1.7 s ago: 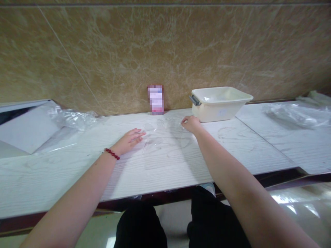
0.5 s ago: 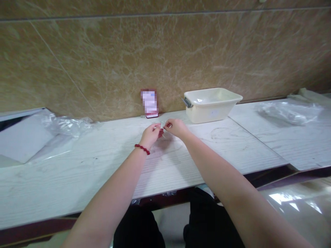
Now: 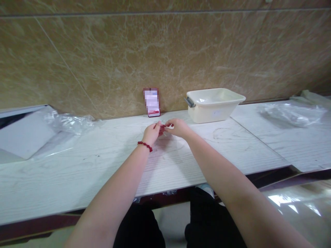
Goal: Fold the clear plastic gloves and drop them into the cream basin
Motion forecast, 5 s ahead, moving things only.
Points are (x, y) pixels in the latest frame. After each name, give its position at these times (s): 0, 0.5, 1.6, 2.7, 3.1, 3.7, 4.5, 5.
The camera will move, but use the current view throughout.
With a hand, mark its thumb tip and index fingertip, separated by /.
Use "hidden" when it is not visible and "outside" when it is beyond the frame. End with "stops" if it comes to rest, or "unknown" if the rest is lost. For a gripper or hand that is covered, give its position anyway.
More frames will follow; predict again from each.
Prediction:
left hand: (161, 121)/(164, 126) (162, 130)/(161, 128) (160, 132)/(160, 129) (179, 142)/(175, 134) (175, 139)/(168, 133) (170, 136)/(163, 131) (167, 135)/(158, 131) (165, 134)/(157, 132)
right hand: (166, 127)/(165, 127) (173, 128)/(171, 129) (170, 138)/(167, 133) (175, 139)/(170, 132) stops

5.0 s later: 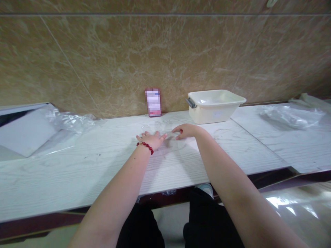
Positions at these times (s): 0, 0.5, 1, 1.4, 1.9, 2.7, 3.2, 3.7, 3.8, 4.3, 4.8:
clear plastic glove: (165, 143) (165, 143) (162, 144) (162, 143) (161, 141) (163, 141) (162, 142) (162, 140) (163, 140) (160, 139) (159, 137)
left hand: (167, 134)/(158, 132) (164, 133)/(157, 125) (164, 132)/(161, 124) (165, 132)/(161, 125) (156, 141)/(159, 132) (155, 158)/(159, 151) (152, 154)/(154, 155) (152, 148)/(156, 148) (152, 148)/(154, 147) (150, 140)/(150, 141) (148, 136)/(148, 139)
right hand: (177, 140)/(172, 132) (177, 130)/(175, 129) (177, 152)/(168, 148) (183, 162)/(174, 162) (180, 153)/(174, 154) (181, 141)/(180, 140) (177, 153)/(170, 144) (174, 148)/(168, 145) (173, 146)/(168, 144) (172, 140)/(170, 140) (169, 132)/(171, 135)

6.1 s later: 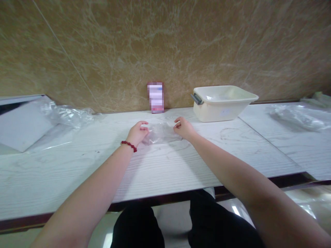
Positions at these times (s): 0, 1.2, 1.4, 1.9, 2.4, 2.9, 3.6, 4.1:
left hand: (149, 131)/(149, 125) (151, 135)/(148, 130) (154, 139)/(152, 136) (152, 143)/(152, 140) (141, 125)/(139, 124) (146, 126)/(143, 123) (157, 132)/(158, 126) (165, 139)/(162, 130)

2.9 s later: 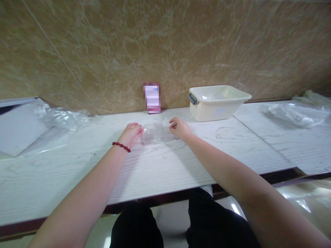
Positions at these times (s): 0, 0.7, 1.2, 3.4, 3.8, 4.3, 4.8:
left hand: (142, 127)/(139, 123) (154, 132)/(154, 126) (162, 139)/(159, 130) (163, 141)/(162, 131) unknown
right hand: (171, 128)/(169, 124) (171, 128)/(170, 124) (172, 129)/(171, 123) (176, 118)/(174, 118) (162, 131)/(159, 124) (161, 131)/(162, 125) (160, 132)/(162, 124)

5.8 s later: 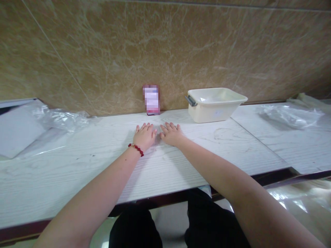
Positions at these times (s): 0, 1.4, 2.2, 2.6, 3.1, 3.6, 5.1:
clear plastic glove: (158, 135) (159, 134) (161, 135) (162, 135) (161, 135) (162, 135) (161, 126)
left hand: (155, 130)/(153, 125) (139, 126)/(136, 120) (170, 148)/(167, 136) (170, 147)/(167, 137) (170, 146)/(167, 134) (161, 141)/(165, 134) (155, 129)/(157, 127)

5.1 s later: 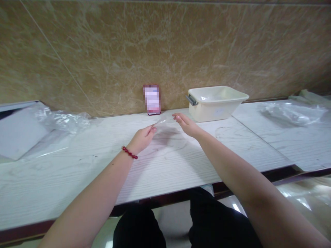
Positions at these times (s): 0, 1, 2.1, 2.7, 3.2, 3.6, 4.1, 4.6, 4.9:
clear plastic glove: (163, 126) (161, 138) (161, 138) (161, 136) (161, 135) (161, 131) (163, 135) (166, 134) (167, 134)
right hand: (176, 117)/(172, 116) (170, 125)/(170, 127) (170, 130)/(170, 131) (171, 128)/(171, 127) (173, 126)/(170, 125) (173, 125)/(172, 124) (175, 127)/(175, 125) (176, 127)/(177, 125) (174, 127)/(178, 125)

